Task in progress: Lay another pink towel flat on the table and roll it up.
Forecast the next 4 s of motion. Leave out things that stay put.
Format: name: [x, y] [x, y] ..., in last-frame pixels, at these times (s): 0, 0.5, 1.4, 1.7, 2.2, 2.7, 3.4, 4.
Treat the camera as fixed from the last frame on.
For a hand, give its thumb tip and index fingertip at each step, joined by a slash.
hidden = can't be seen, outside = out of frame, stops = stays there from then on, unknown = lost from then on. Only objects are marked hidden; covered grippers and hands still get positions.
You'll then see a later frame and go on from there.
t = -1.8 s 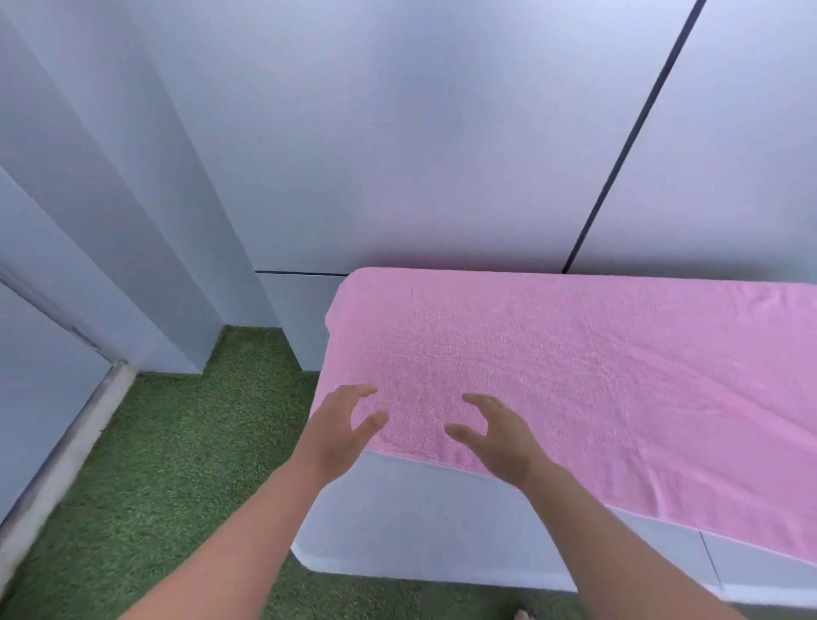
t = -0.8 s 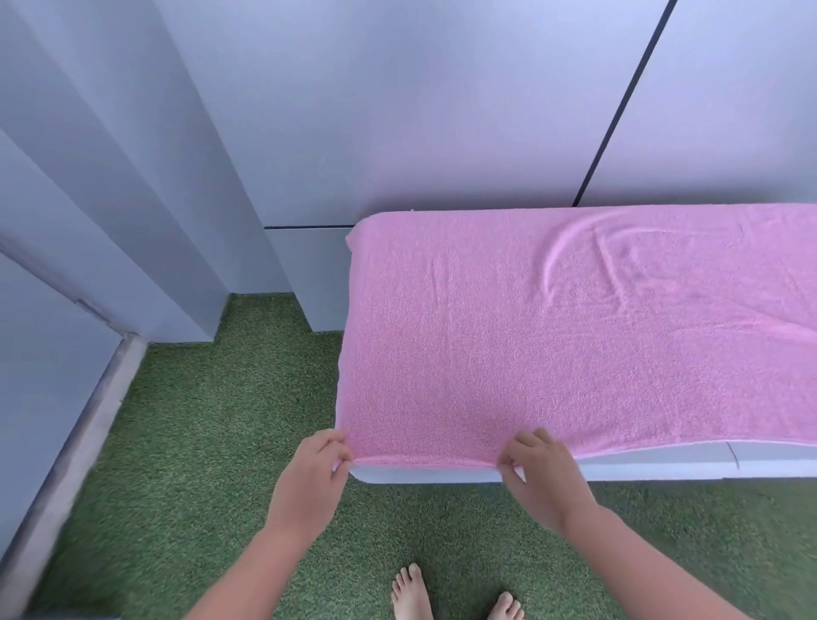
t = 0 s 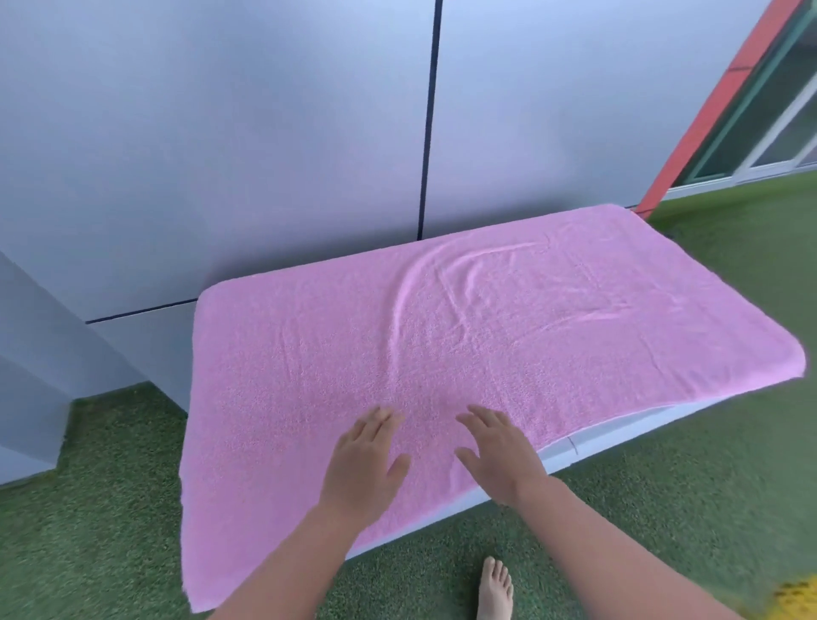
left hand: [406, 450]/[398, 411] [494, 421]/[463, 380] [450, 409]/[422, 383] [466, 363]/[438, 336] [513, 265]/[488, 240] [559, 258]/[519, 244] [625, 243]/[581, 234] [678, 247]/[629, 247]
right hand: [459, 444]/[458, 411] [567, 380]/[582, 341] [589, 381]/[589, 346] [600, 349]/[604, 319] [582, 272]/[582, 249] [620, 254]/[605, 240] [689, 243]/[676, 228] [701, 230]/[670, 219]

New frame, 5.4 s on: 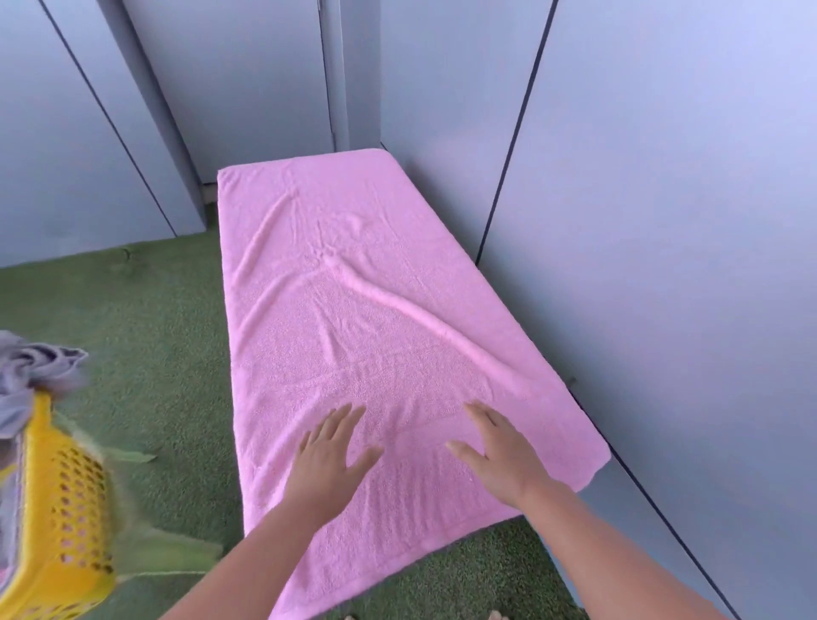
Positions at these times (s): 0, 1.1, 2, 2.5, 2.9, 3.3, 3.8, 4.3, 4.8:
pink towel: [370, 332] [361, 336] [360, 325] stops
left hand: [377, 445]/[362, 405] [452, 546]/[446, 524] [278, 573]/[284, 558] [308, 594]/[317, 539] [281, 543]/[280, 550] [278, 535]/[280, 512] [290, 526]/[282, 548] [268, 501]/[272, 497] [282, 535]/[285, 523]
right hand: [451, 440]/[463, 400] [474, 547]/[462, 515] [592, 430]/[584, 429] [594, 459]/[569, 436] [576, 420]/[582, 427] [567, 421]/[554, 413] [563, 416]/[568, 426] [557, 393]/[549, 389] [553, 398]/[559, 406]

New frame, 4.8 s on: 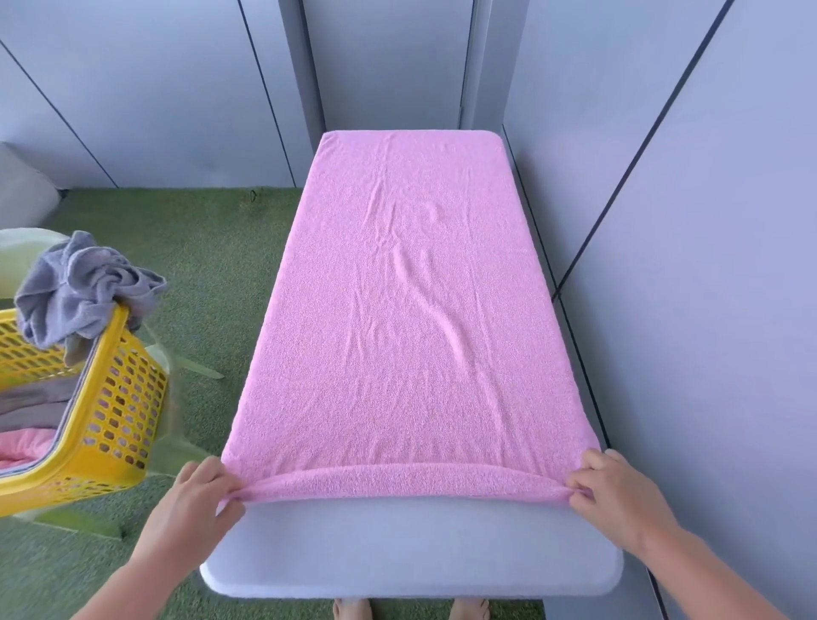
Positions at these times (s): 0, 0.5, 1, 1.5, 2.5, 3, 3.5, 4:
left hand: [237, 511]/[241, 502] [251, 467]/[262, 453] [256, 471]/[255, 477] [262, 457]/[273, 448] [284, 438]/[292, 436] [285, 426]/[296, 417] [298, 441]/[291, 452] [302, 439]/[312, 425]
right hand: [577, 491]/[582, 503] [576, 479]/[557, 460] [574, 467]/[578, 482] [571, 476]/[557, 468] [540, 459]/[531, 452] [539, 435]/[524, 427] [531, 443]/[545, 460] [529, 451]/[510, 435]

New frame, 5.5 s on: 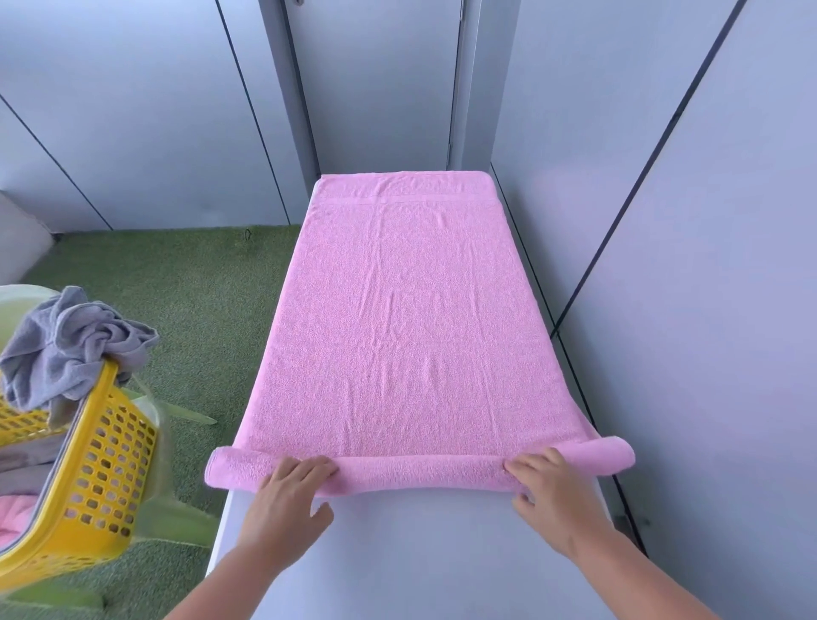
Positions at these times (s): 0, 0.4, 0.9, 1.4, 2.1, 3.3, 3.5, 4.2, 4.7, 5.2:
pink towel: [411, 348] [413, 361] [413, 355] [412, 361] [414, 364] [412, 357] [412, 365] [413, 368] [416, 372] [416, 379]
left hand: [323, 510]/[332, 481] [321, 501]/[316, 509] [319, 509]/[330, 482] [318, 486]/[321, 483] [322, 485]/[324, 484] [323, 502]/[335, 474] [328, 494]/[332, 485] [322, 509]/[336, 481] [314, 471]/[320, 477] [316, 500]/[320, 493]
right hand: [526, 504]/[508, 478] [521, 492]/[535, 507] [524, 511]/[507, 490] [517, 472]/[512, 478] [508, 476]/[517, 494] [514, 503]/[501, 474] [509, 492]/[514, 499] [516, 504]/[505, 483] [517, 471]/[513, 474] [518, 491]/[533, 501]

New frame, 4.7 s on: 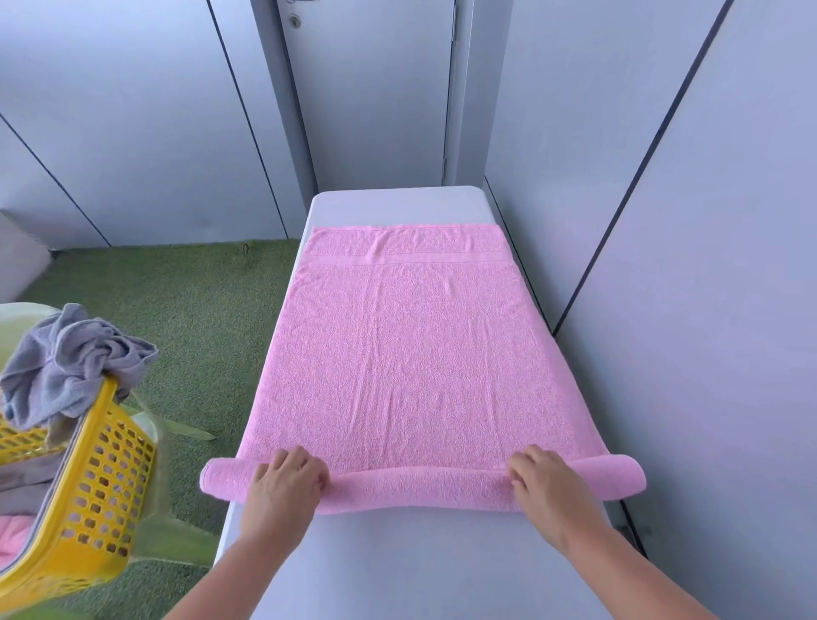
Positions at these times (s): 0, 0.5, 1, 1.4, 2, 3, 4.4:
pink towel: [415, 384] [416, 390] [413, 383] [414, 394] [415, 385] [424, 394] [419, 404]
left hand: [314, 485]/[321, 491] [317, 514]/[320, 507] [319, 487]/[323, 481] [313, 503]/[314, 499] [313, 509]/[318, 483] [309, 513]/[315, 492] [315, 506]/[313, 487]
right hand: [517, 481]/[513, 484] [518, 500]/[534, 510] [527, 499]/[516, 482] [526, 489]/[526, 498] [531, 498]/[519, 482] [536, 504]/[529, 495] [537, 505]/[531, 491]

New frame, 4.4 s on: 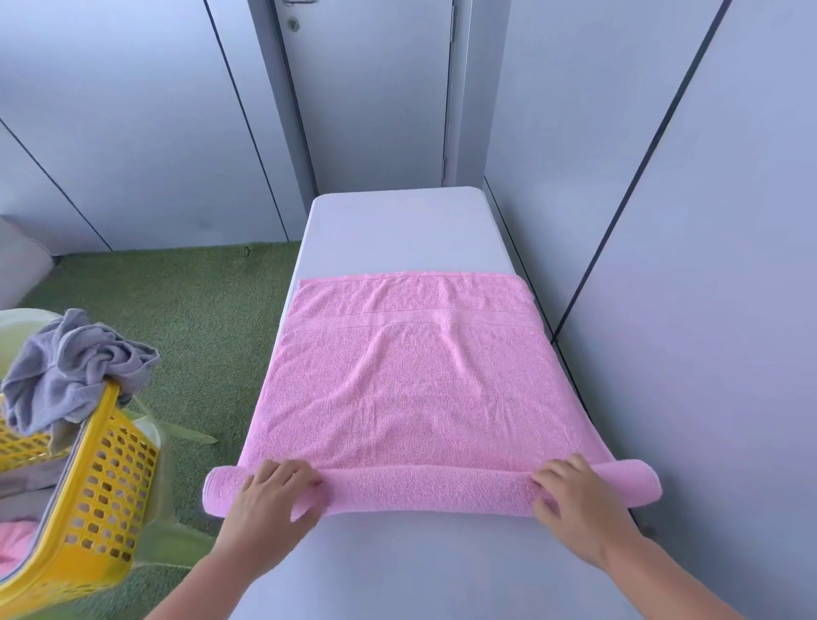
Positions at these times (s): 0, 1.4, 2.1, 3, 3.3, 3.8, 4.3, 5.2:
pink towel: [421, 407] [420, 413] [422, 418] [420, 419] [419, 417] [423, 435] [424, 432] [424, 449]
left hand: [318, 510]/[316, 491] [311, 494]/[318, 481] [315, 496]/[322, 485] [311, 476]/[319, 472] [327, 515]/[327, 478] [316, 504]/[320, 499] [314, 501]/[326, 483] [313, 514]/[319, 497]
right hand: [540, 506]/[534, 493] [544, 480]/[541, 480] [541, 480]/[554, 491] [536, 462]/[527, 462] [544, 496]/[527, 474] [538, 467]/[542, 482] [535, 495]/[538, 501] [537, 486]/[534, 483]

